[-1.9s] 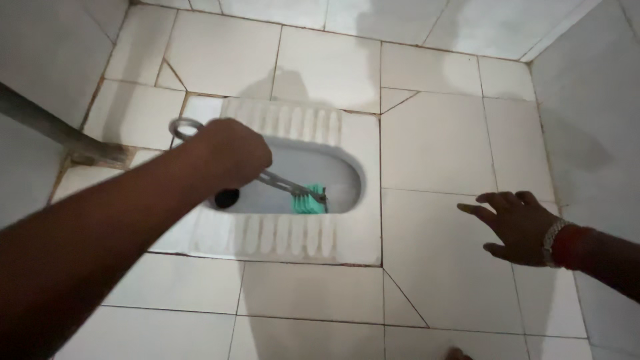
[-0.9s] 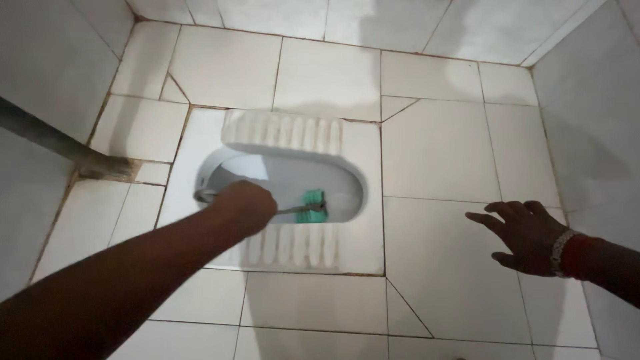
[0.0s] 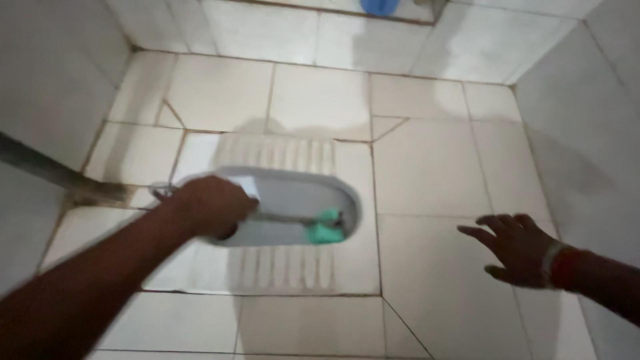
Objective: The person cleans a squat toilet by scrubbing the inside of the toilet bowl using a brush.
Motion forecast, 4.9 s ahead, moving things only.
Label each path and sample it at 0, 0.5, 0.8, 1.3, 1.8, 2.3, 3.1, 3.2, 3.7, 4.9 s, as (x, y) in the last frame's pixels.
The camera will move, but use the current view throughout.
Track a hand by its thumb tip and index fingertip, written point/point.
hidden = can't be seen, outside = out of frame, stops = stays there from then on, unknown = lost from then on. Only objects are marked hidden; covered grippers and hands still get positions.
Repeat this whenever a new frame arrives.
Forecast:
toilet brush with green bristles and grey handle: (270, 217) (255, 199) (256, 219) (338, 240) (354, 242) (359, 225) (317, 209) (307, 214) (362, 210) (322, 228)
left hand: (231, 215)/(230, 213) (223, 208)/(229, 204) (235, 235)/(227, 238) (323, 230)/(341, 276) (356, 245)/(355, 277) (218, 166)/(183, 131) (263, 37)/(213, 31) (251, 38)/(207, 31) (133, 31)/(93, 33) (208, 144)/(174, 126)
right hand: (486, 270)/(463, 225) (480, 265)/(455, 220) (443, 263)/(418, 213) (331, 249)/(324, 283) (371, 321)/(358, 314) (372, 238)/(393, 238) (340, 217)/(347, 207) (336, 224)/(341, 208) (398, 206)/(397, 205) (364, 235)/(369, 225)

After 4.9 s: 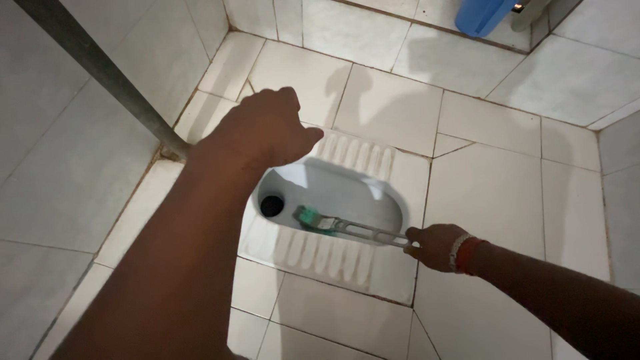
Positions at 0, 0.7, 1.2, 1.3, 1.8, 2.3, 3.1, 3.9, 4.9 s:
toilet brush with green bristles and grey handle: (371, 233) (375, 218) (365, 224) (377, 216) (391, 212) (378, 214) (372, 227) (388, 214) (399, 226)
left hand: (315, 136)/(286, 114) (279, 153)/(243, 127) (271, 156)/(239, 131) (272, 159)/(246, 129) (273, 98)/(249, 96) (301, 115)/(275, 107) (336, 123)/(296, 106) (321, 138)/(281, 117) (235, 65)/(250, 85)
right hand: (413, 250)/(418, 241) (411, 237)/(416, 221) (402, 238)/(411, 224) (407, 233)/(419, 223) (431, 236)/(424, 215) (410, 233)/(406, 219) (405, 250)/(402, 236) (414, 233)/(413, 226) (426, 248)/(428, 229)

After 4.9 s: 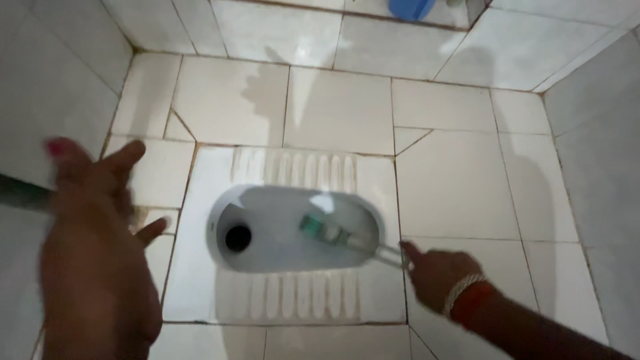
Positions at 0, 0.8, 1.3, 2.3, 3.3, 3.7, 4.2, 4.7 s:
toilet brush with green bristles and grey handle: (376, 251) (356, 264) (357, 262) (356, 256) (380, 230) (352, 259) (355, 258) (337, 262)
left hand: (77, 153)/(132, 154) (155, 162)/(231, 164) (138, 173)/(204, 178) (272, 187)/(210, 140) (306, 211)/(254, 124) (284, 198)/(238, 138) (283, 198)/(246, 149) (288, 214)/(235, 156)
right hand: (412, 274)/(408, 246) (403, 285)/(405, 271) (400, 282)/(397, 263) (402, 285)/(402, 265) (427, 262)/(414, 235) (397, 285)/(388, 259) (400, 281)/(394, 262) (375, 287)/(374, 268)

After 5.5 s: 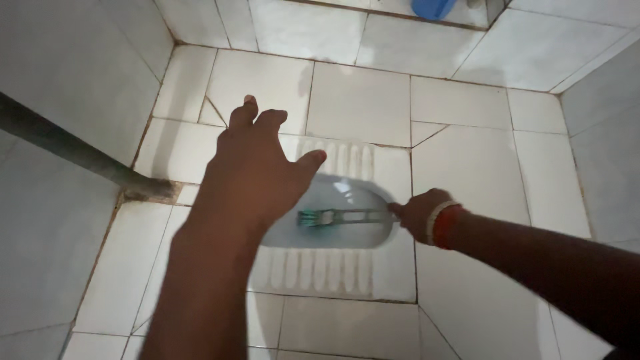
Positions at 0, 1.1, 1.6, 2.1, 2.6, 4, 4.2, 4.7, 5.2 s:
toilet brush with green bristles and grey handle: (366, 216) (375, 223) (370, 215) (383, 216) (373, 224) (388, 234) (391, 218) (390, 213) (385, 226)
left hand: (314, 162)/(275, 117) (298, 213)/(288, 147) (270, 211)/(256, 152) (264, 208)/(243, 149) (261, 213)/(240, 158) (254, 250)/(245, 203) (255, 250)/(247, 203) (237, 207)/(221, 147) (230, 218)/(207, 160)
right hand: (405, 230)/(392, 209) (411, 234)/(425, 231) (405, 223)/(402, 204) (424, 224)/(411, 207) (411, 235)/(402, 220) (433, 240)/(420, 225) (432, 233)/(420, 212) (434, 221)/(425, 209) (424, 231)/(414, 217)

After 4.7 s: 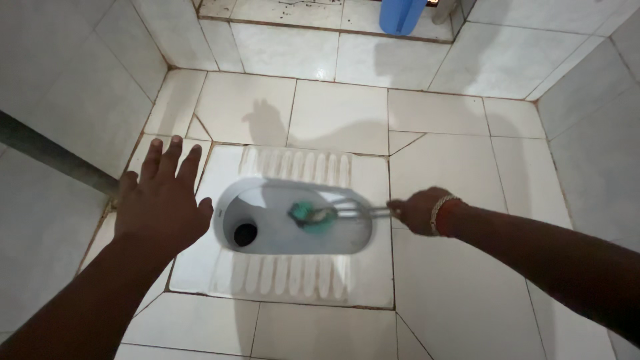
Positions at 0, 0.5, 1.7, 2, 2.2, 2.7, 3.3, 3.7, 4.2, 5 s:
toilet brush with green bristles and grey handle: (361, 213) (356, 226) (353, 205) (337, 227) (345, 209) (320, 221) (292, 192) (333, 224) (360, 231) (351, 232)
left hand: (206, 204)/(191, 149) (201, 215)/(181, 163) (209, 223)/(189, 172) (209, 224)/(189, 175) (209, 226)/(191, 175) (217, 221)/(196, 171) (213, 222)/(189, 174) (209, 226)/(187, 174) (211, 229)/(193, 174) (217, 226)/(197, 171)
right hand: (400, 218)/(395, 209) (392, 228)/(385, 217) (390, 217)/(379, 202) (377, 232)/(368, 222) (379, 216)/(371, 205) (358, 223)/(340, 211) (326, 193)/(309, 181) (379, 221)/(378, 225) (396, 235)/(426, 240) (385, 240)/(385, 228)

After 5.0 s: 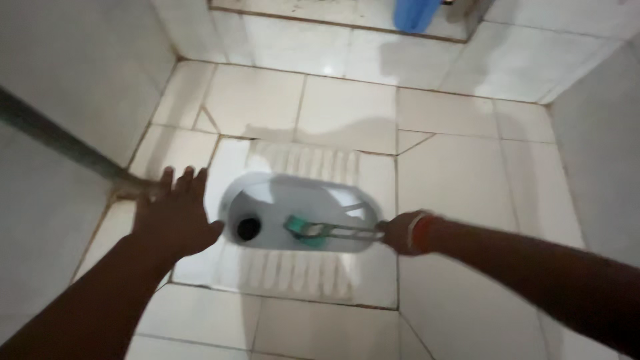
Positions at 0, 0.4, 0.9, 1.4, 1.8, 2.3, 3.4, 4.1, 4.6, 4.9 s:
toilet brush with green bristles and grey handle: (353, 233) (356, 223) (351, 218) (341, 231) (360, 235) (368, 230) (359, 234) (360, 212) (351, 223) (347, 239)
left hand: (219, 226)/(199, 170) (212, 231)/(193, 175) (208, 233)/(190, 177) (208, 231)/(188, 175) (206, 231)/(187, 176) (206, 232)/(184, 177) (203, 233)/(185, 178) (205, 235)/(186, 181) (221, 228)/(203, 173) (220, 230)/(203, 176)
right hand: (387, 241)/(387, 229) (391, 222)/(395, 218) (389, 213)/(387, 209) (377, 234)/(378, 223) (387, 242)/(392, 229) (403, 235)/(418, 232) (396, 236)/(423, 245) (392, 227)/(407, 218) (393, 233)/(376, 217) (385, 243)/(372, 232)

